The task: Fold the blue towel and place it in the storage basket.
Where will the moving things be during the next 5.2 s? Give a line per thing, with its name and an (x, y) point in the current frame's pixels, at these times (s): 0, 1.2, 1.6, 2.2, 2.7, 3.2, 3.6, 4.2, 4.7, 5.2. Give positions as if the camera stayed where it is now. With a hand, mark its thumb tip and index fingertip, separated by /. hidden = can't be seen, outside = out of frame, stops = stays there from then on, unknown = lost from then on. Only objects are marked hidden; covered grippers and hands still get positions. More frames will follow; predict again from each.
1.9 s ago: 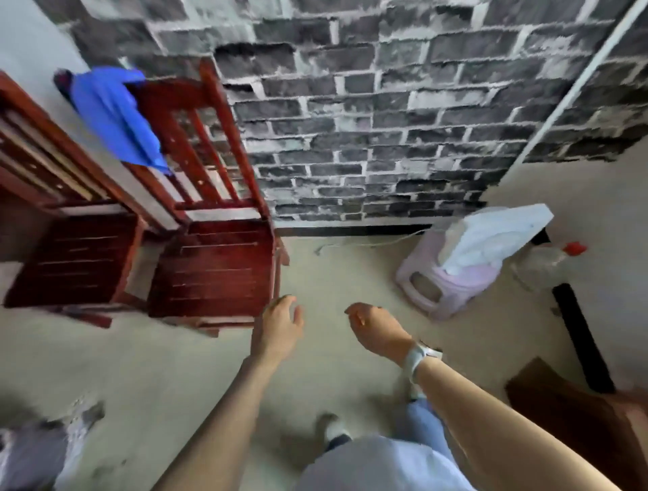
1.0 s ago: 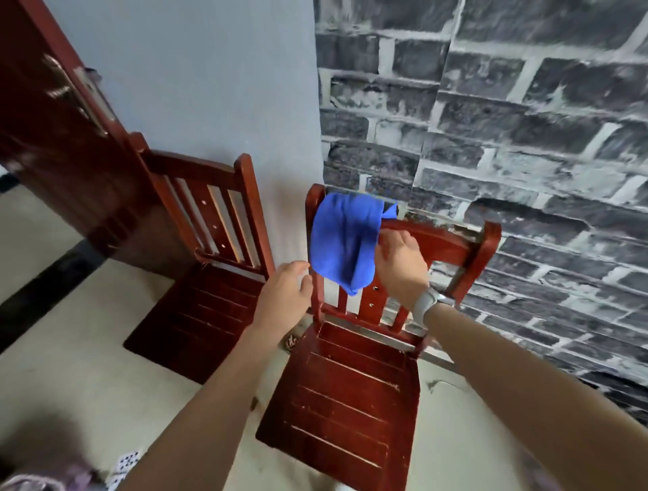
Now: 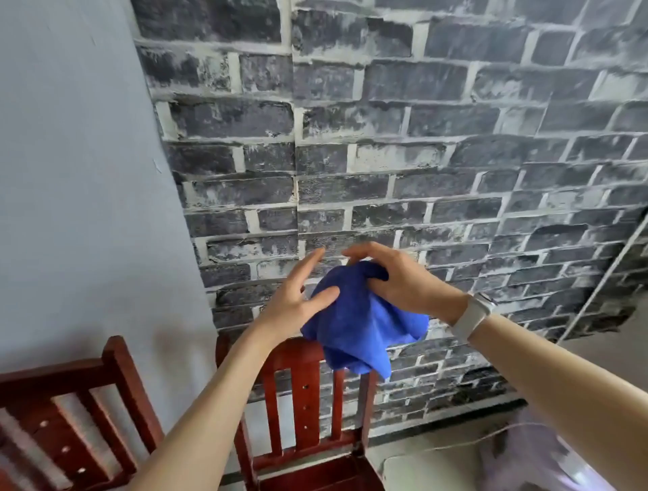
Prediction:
blue towel: (359, 319) (398, 335) (378, 363) (377, 355) (405, 371) (398, 415) outside (335, 485) outside outside
left hand: (335, 288)/(327, 247) (380, 257)/(376, 278) (369, 280)/(372, 279) (323, 365)/(321, 372) (340, 363)/(338, 362) (316, 368)/(313, 362) outside/(293, 477) (239, 470)/(253, 455) outside outside
right hand: (375, 280)/(340, 252) (458, 280)/(452, 274) (397, 344)/(390, 358) (366, 255)/(365, 268) (487, 287)/(486, 303) (484, 353)/(486, 370) outside (418, 446)/(411, 444) outside outside

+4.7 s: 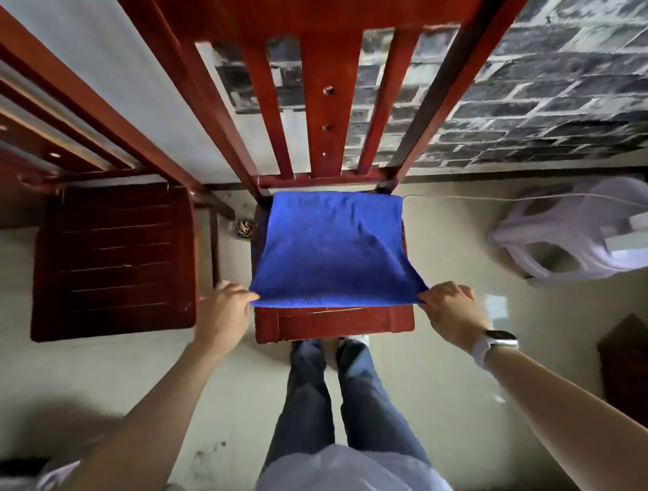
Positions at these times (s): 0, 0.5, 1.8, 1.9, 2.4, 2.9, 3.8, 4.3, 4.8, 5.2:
blue towel: (335, 250) (335, 272) (336, 280) (335, 281) (335, 281) (335, 283) (344, 234) (344, 222) (340, 190) (335, 235)
left hand: (241, 308)/(257, 300) (274, 265)/(274, 256) (278, 239)/(280, 235) (281, 233)/(282, 229) (280, 232)/(282, 231) (268, 236)/(269, 233) (206, 229)/(217, 221) (187, 183)/(200, 171) (180, 165)/(193, 161) (226, 276)/(235, 269)
right hand: (426, 304)/(417, 301) (391, 273)/(384, 265) (396, 229)/(392, 228) (394, 226)/(391, 225) (386, 228)/(388, 226) (399, 236)/(400, 235) (483, 217)/(481, 215) (519, 176)/(505, 171) (503, 157)/(491, 152) (451, 260)/(444, 256)

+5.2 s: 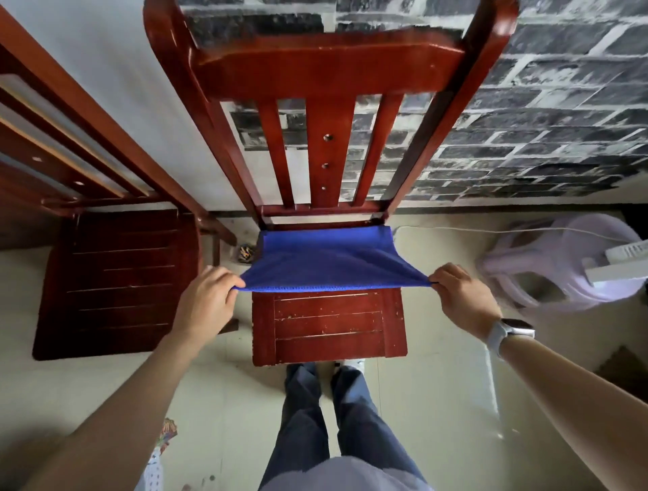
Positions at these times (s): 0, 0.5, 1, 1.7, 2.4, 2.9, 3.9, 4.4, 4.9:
blue towel: (331, 260) (331, 308) (330, 291) (328, 282) (327, 280) (328, 279) (329, 281) (329, 280) (295, 283)
left hand: (229, 296)/(238, 290) (259, 376)/(267, 374) (259, 297)/(268, 290) (262, 252)/(265, 247) (302, 267)/(299, 249) (290, 270)/(278, 253) (304, 312)/(301, 289) (305, 307)/(302, 288) (275, 292)/(280, 294)
right hand: (437, 285)/(431, 281) (410, 371)/(400, 366) (404, 290)/(399, 288) (393, 247)/(389, 245) (349, 269)/(345, 254) (368, 271)/(367, 252) (391, 284)/(390, 291) (383, 280)/(383, 281) (295, 267)/(292, 266)

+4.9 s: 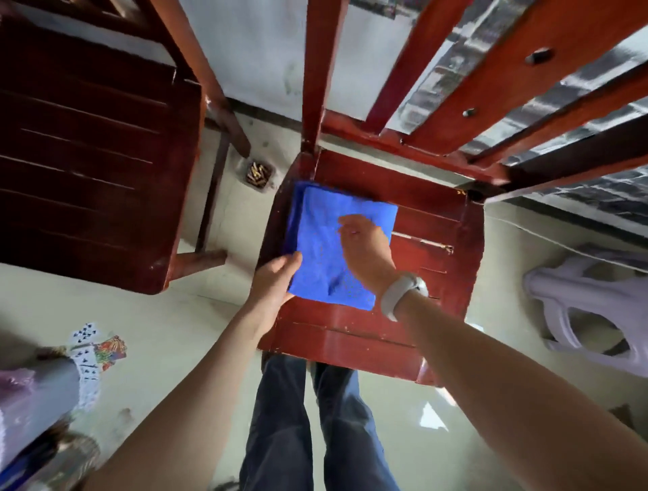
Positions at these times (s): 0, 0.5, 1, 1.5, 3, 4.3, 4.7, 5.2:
blue towel: (334, 248) (334, 250) (328, 249) (329, 243) (377, 249) outside outside outside
left hand: (301, 253)/(308, 258) (298, 267)/(298, 245) (284, 262)/(282, 257) (290, 263)/(285, 234) (320, 228)/(315, 211) outside outside outside
right hand: (345, 228)/(337, 221) (325, 193)/(313, 181) (319, 184)/(318, 178) (353, 229)/(341, 205) (423, 263)/(424, 262) outside outside outside

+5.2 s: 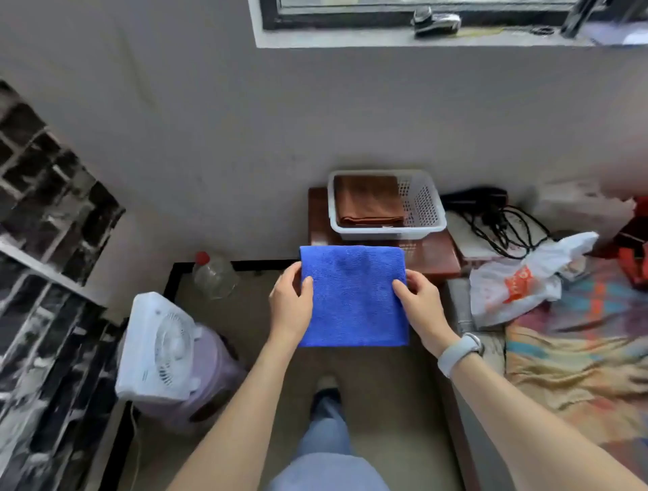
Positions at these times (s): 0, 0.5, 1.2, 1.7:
blue towel: (353, 296) (378, 192) (369, 196) (369, 196)
left hand: (305, 281)/(301, 266) (344, 179)/(341, 171) (340, 183)/(335, 174) (360, 187)/(354, 172)
right hand: (391, 284)/(388, 276) (408, 179)/(404, 175) (396, 184)/(392, 181) (375, 191)/(377, 177)

